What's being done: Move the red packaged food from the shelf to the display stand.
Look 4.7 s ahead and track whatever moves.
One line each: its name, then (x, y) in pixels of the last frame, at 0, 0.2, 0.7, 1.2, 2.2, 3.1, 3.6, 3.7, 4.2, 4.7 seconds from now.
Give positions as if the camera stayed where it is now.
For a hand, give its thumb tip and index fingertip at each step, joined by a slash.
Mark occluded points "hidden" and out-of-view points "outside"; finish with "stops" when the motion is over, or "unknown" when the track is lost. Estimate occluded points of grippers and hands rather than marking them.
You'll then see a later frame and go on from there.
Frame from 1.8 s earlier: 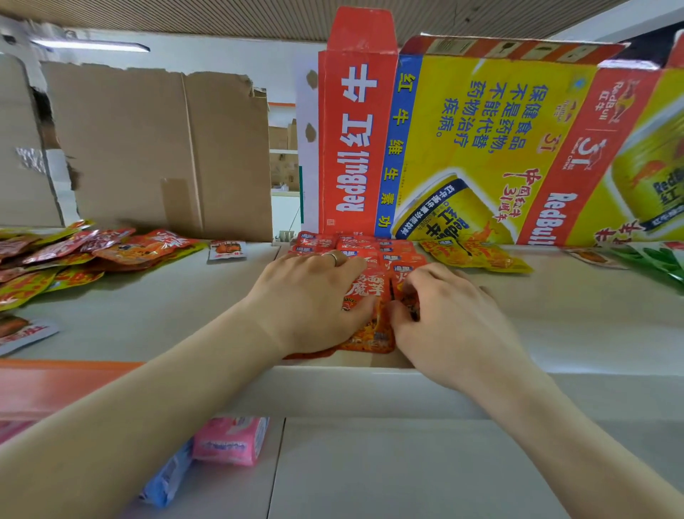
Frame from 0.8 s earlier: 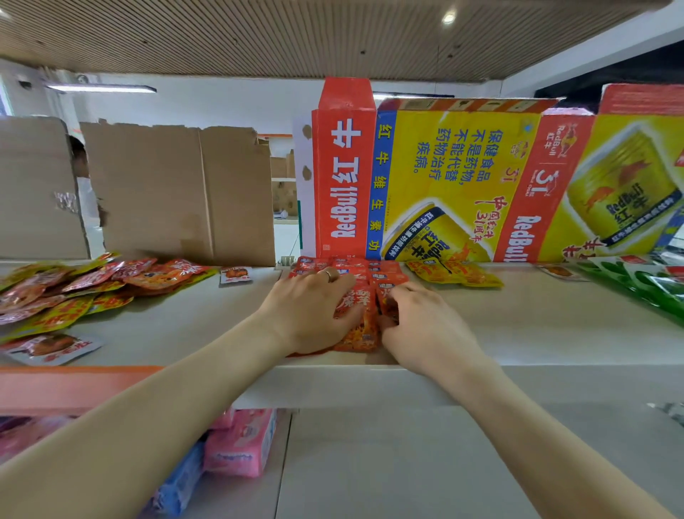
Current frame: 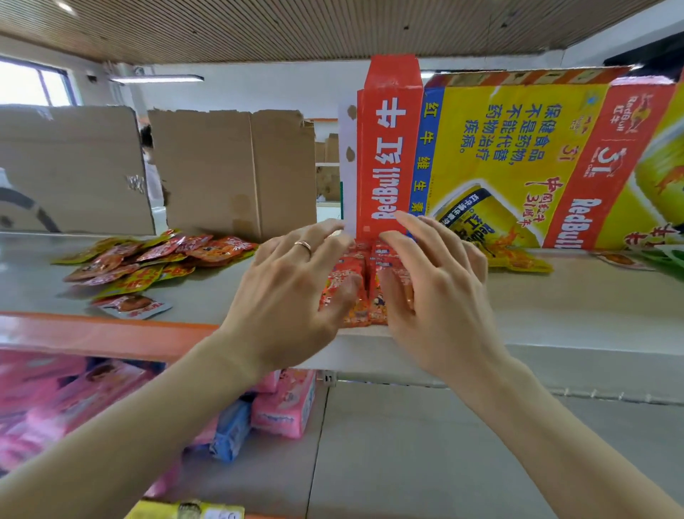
red konjac snack packet: (110, 275) (110, 275) (110, 275) (110, 275) (109, 251) (191, 237) (436, 298) (436, 298) (436, 298) (420, 272)
left hand: (355, 274)/(349, 241) (301, 282)/(297, 247) (107, 296)/(119, 257) outside/(10, 273) (8, 251)/(8, 249) (25, 202)/(33, 232) (43, 213)/(44, 223) (52, 216)/(46, 225) (205, 219)/(208, 246) (386, 227)/(385, 245)
right hand: (384, 268)/(387, 238) (330, 273)/(334, 236) (144, 289)/(157, 246) (58, 286)/(78, 261) (58, 211)/(55, 217) (131, 256)/(129, 283) (130, 266)/(132, 291) (131, 272)/(136, 297) (262, 293)/(267, 328) (450, 302)/(458, 330)

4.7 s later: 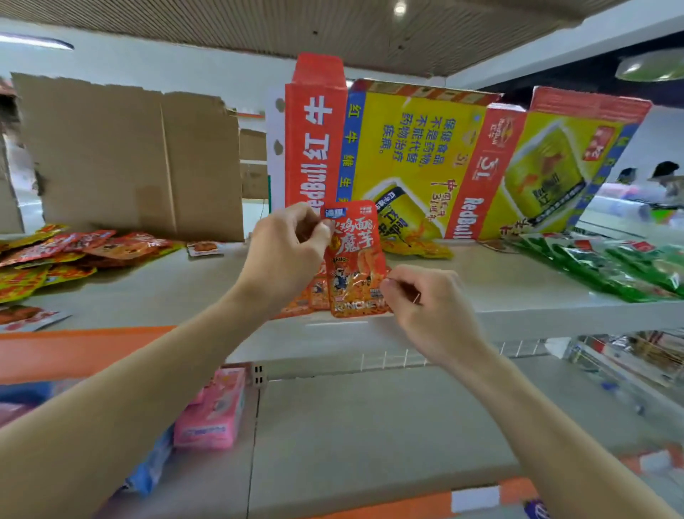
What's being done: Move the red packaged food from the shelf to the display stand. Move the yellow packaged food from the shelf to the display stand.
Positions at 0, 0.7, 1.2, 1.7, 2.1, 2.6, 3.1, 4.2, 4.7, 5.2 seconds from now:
red konjac snack packet: (355, 259) (378, 279) (374, 280) (378, 278) (373, 283) stops
yellow snack packet: (19, 282) (19, 282) (19, 282) (19, 282) (19, 282) (19, 282) (19, 282) (19, 282) outside outside
left hand: (325, 216)/(324, 234) (359, 237)/(348, 250) (360, 241)/(346, 250) (350, 231)/(334, 237) (327, 286)/(301, 247) (308, 290)/(286, 246) (304, 283)/(288, 257) outside outside outside
right hand: (385, 282)/(393, 306) (401, 281)/(414, 298) (398, 283)/(413, 303) (391, 264)/(420, 286) (357, 281)/(349, 285) (334, 284)/(318, 296) (331, 285)/(314, 285) (41, 274)/(49, 252) (7, 259)/outside outside

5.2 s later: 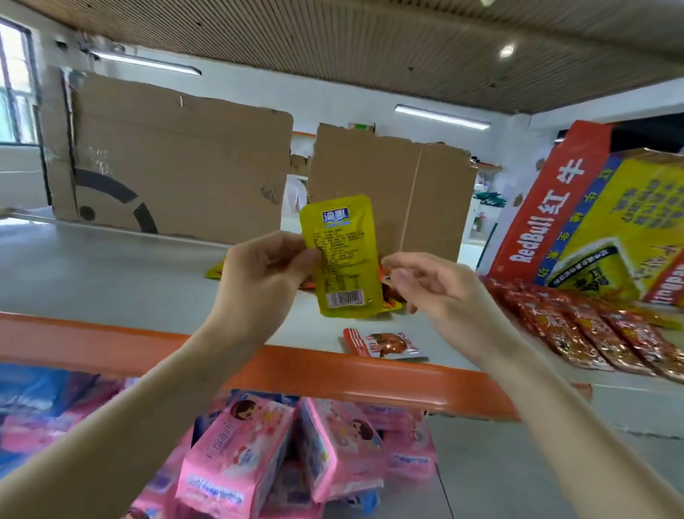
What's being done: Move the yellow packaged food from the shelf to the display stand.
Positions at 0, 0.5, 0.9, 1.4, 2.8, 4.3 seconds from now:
yellow snack packet: (344, 257) (391, 250) (497, 270) outside outside (663, 315)
left hand: (314, 253)/(325, 254) (387, 243)/(393, 260) (461, 262)/(452, 261) outside outside (648, 292)/(642, 294)
right hand: (388, 276)/(377, 268) (420, 300)/(427, 289) (527, 314)/(535, 340) outside outside outside

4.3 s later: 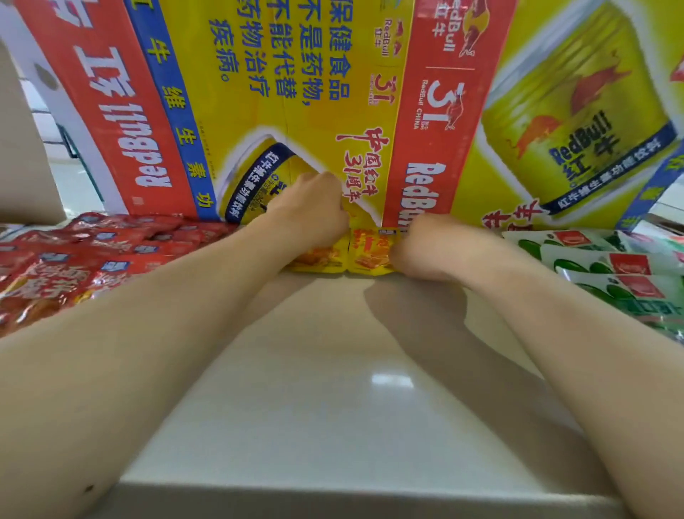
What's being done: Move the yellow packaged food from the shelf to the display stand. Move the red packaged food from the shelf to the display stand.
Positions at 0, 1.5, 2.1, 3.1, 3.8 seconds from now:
yellow snack packet: (372, 250) (255, 262) hidden hidden hidden
left hand: (345, 215)/(335, 220) (178, 148)/(180, 84) unknown
right hand: (396, 248)/(402, 245) (200, 158)/(217, 77) unknown

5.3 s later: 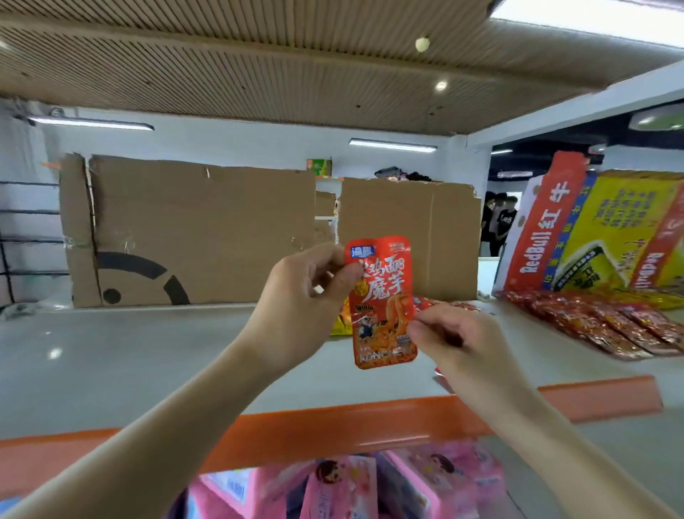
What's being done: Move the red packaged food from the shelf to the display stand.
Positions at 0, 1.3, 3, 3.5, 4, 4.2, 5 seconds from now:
red konjac snack packet: (382, 302) outside (582, 332) (583, 354) (579, 355) (576, 356) (574, 364)
left hand: (359, 263)/(357, 279) outside (581, 305)/(577, 317) (578, 316)/(574, 330) (585, 313)/(586, 328) (585, 314)/(586, 331) (581, 319)/(580, 337)
right hand: (408, 322)/(406, 342) outside (635, 324)/(647, 337) (652, 336)/(657, 350) (656, 336)/(620, 334) (641, 339)/(653, 352) (648, 334)/(652, 351)

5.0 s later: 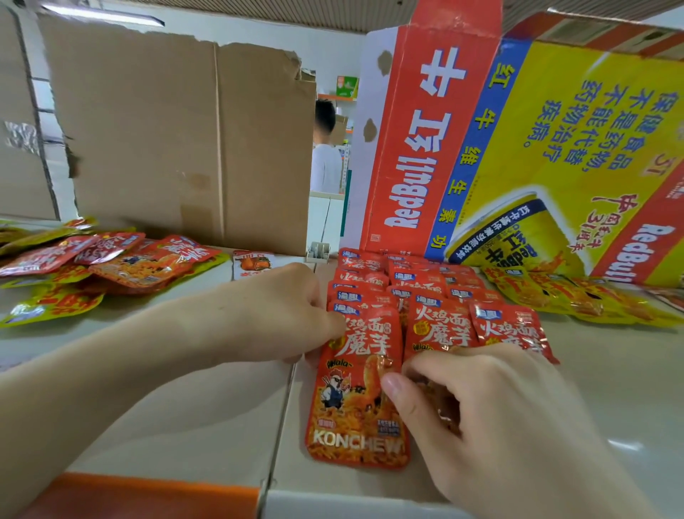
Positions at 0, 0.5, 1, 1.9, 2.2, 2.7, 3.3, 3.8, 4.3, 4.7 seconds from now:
red konjac snack packet: (359, 382) (360, 381) (356, 384) (433, 347) (433, 347) (433, 347) (433, 347) (433, 347) hidden hidden
red konjac snack packet: (45, 255) (45, 255) (45, 255) (45, 255) (45, 255) (45, 255) (45, 255) (45, 255) (37, 254) (26, 259)
left hand: (358, 313)/(329, 346) (363, 311)/(333, 346) (403, 357)/(353, 388) (424, 303)/(360, 302) (375, 390)/(336, 303) outside outside outside outside outside/(4, 229)
right hand: (386, 378)/(418, 407) (387, 374)/(415, 409) (427, 378)/(455, 351) (436, 331)/(451, 283) (437, 347)/(444, 272) (87, 358)/(157, 203) outside outside (59, 250)/(87, 268) (64, 259)/(67, 273)

